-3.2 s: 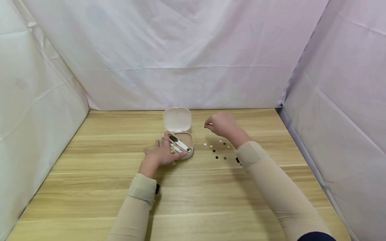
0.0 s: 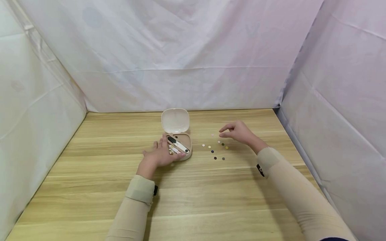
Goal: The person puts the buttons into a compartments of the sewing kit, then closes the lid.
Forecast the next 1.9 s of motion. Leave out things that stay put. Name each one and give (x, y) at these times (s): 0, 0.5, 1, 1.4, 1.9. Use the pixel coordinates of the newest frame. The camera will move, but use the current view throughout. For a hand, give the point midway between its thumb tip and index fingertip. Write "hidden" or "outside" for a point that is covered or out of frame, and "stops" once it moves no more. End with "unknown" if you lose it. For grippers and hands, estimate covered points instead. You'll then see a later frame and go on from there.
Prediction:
right hand: (220, 134) (227, 144) (229, 149) stops

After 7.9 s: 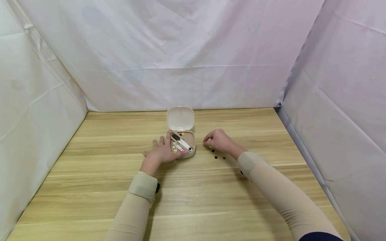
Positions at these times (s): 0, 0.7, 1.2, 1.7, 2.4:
white button: (204, 145) (204, 145) (205, 145) (205, 137) (197, 130)
right hand: (204, 145) (204, 146) (206, 147) (206, 137) (197, 130)

